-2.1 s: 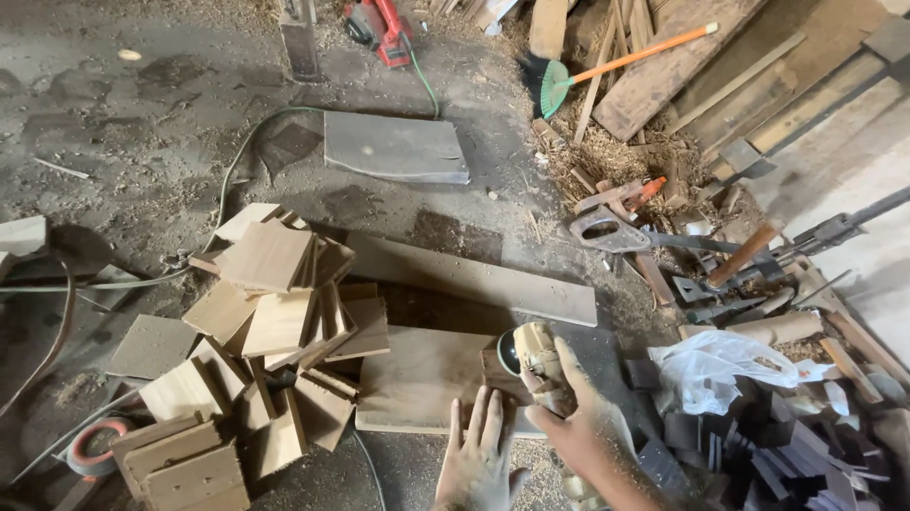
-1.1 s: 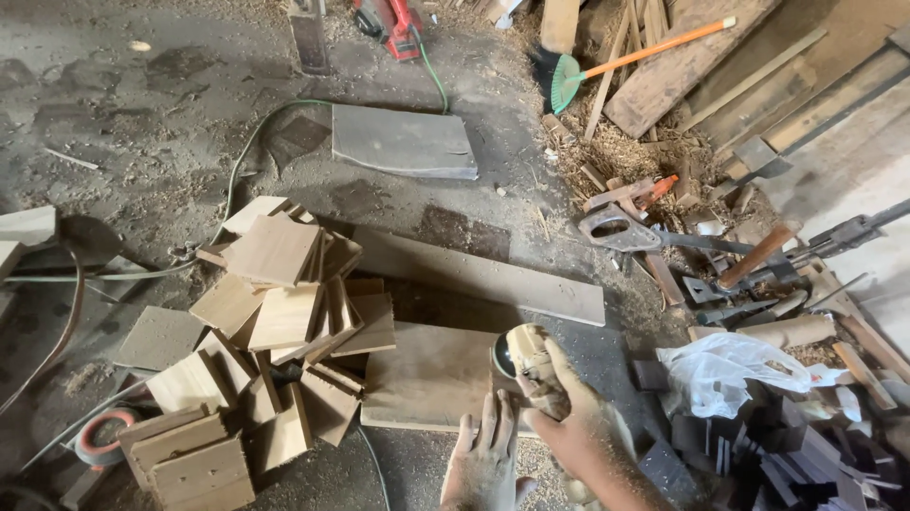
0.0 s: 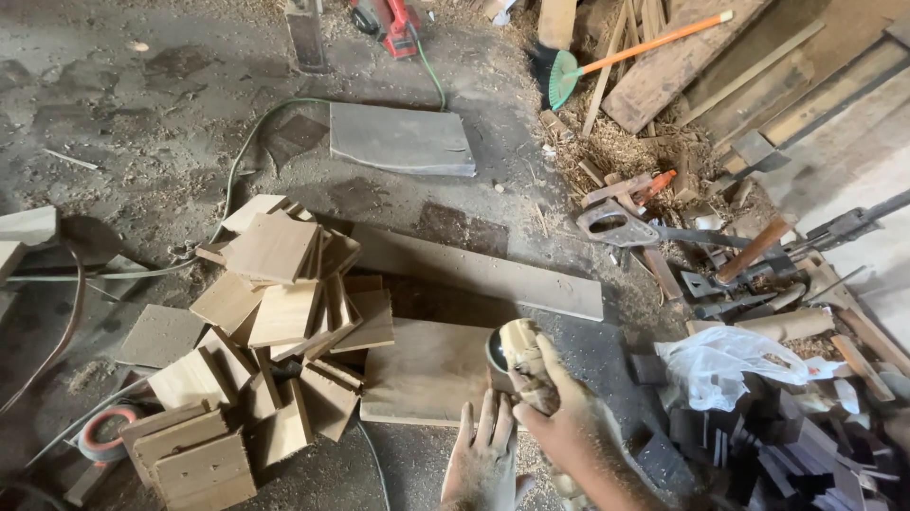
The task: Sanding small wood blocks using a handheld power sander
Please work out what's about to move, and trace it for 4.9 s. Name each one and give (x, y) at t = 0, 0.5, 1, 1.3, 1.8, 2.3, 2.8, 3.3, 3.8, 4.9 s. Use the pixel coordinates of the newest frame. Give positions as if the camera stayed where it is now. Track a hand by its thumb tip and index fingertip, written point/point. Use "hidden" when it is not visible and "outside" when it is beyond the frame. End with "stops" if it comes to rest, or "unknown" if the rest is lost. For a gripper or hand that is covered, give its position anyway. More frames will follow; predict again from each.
handheld power sander: (525, 362) (536, 367) (555, 363) (529, 370) (558, 358) (610, 371) (603, 373) (607, 381) (587, 372) (540, 365)
left hand: (536, 475)/(511, 407) (539, 473)/(512, 403) (539, 472)/(514, 399) (536, 465)/(511, 401) (534, 466)/(509, 400) (479, 384)/(495, 344) (493, 395)/(493, 351) (505, 390)/(505, 346) (561, 468)/(532, 406) (555, 474)/(524, 405)
right hand: (528, 409)/(551, 333) (537, 411)/(562, 337) (552, 412)/(577, 336) (532, 421)/(551, 344) (555, 400)/(582, 326) (596, 416)/(636, 350) (588, 416)/(631, 357) (593, 430)/(633, 366) (576, 419)/(611, 352) (539, 411)/(565, 336)

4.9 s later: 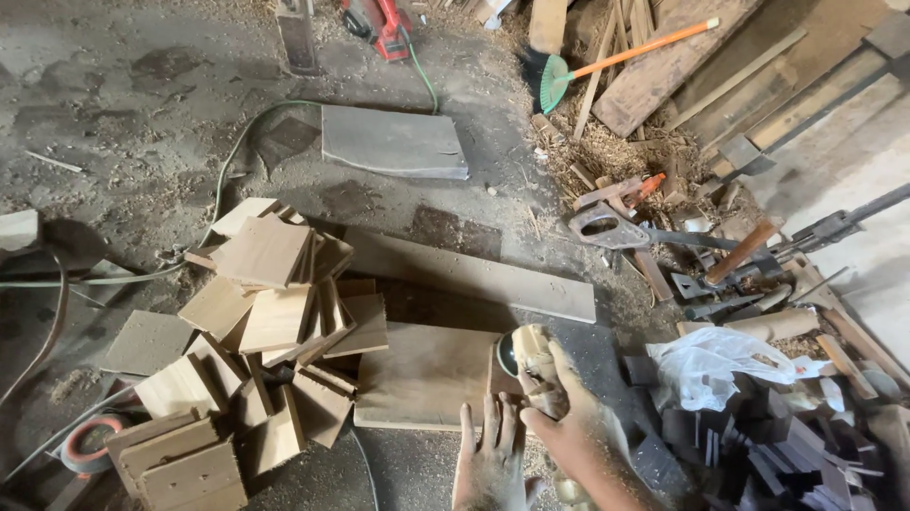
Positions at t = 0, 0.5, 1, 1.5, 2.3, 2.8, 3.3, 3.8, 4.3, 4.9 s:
handheld power sander: (535, 368) (538, 373) (559, 367) (619, 382) (586, 381) (545, 378) (537, 380) (521, 380) (564, 377) (619, 395)
small square wood block: (515, 373) (518, 377) (515, 374) (510, 367) (516, 390) (514, 389) (511, 388) (511, 385) (513, 382) (496, 378)
left hand: (549, 476)/(517, 407) (548, 477)/(519, 410) (547, 477)/(514, 404) (505, 382)/(488, 339) (527, 463)/(516, 411) (534, 485)/(515, 415) (534, 483)/(512, 416) (538, 482)/(515, 418) (539, 482)/(513, 413) (487, 398)/(497, 345)
right hand: (533, 414)/(559, 338) (534, 418)/(566, 344) (554, 412)/(582, 340) (605, 427)/(647, 367) (576, 429)/(613, 354) (545, 426)/(573, 350) (539, 426)/(566, 352) (525, 429)/(542, 349) (560, 425)/(592, 347) (603, 442)/(645, 376)

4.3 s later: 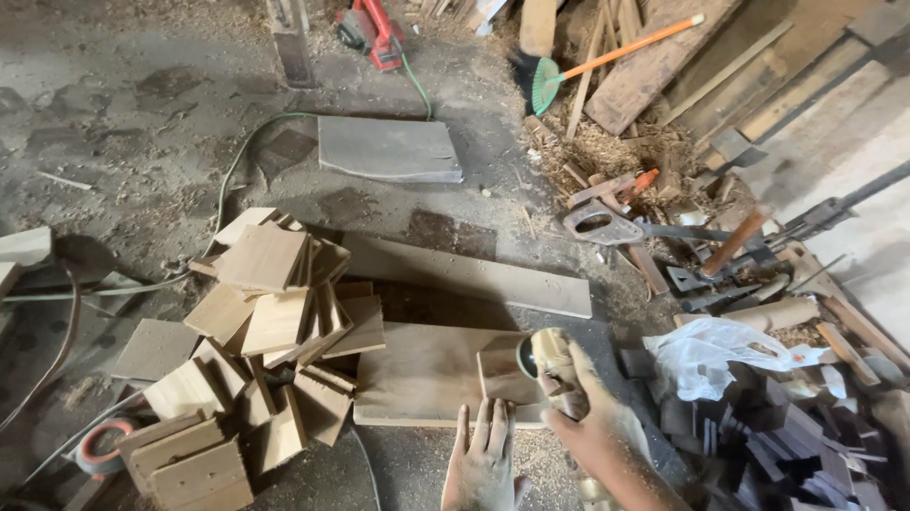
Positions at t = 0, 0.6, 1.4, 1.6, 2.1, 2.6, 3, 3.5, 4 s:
handheld power sander: (555, 370) (609, 387) (557, 378) (541, 381) (521, 373) (521, 367) (524, 366) (528, 368) (554, 374)
left hand: (534, 476)/(507, 408) (482, 394)/(491, 342) (542, 477)/(507, 408) (542, 477)/(509, 411) (540, 475)/(509, 409) stops
right hand: (551, 417)/(582, 341) (594, 432)/(635, 368) (557, 429)/(578, 357) (543, 435)/(562, 360) (524, 422)/(544, 346) (521, 411)/(547, 338) (524, 408)/(549, 335) (528, 411)/(555, 340) (550, 420)/(580, 347)

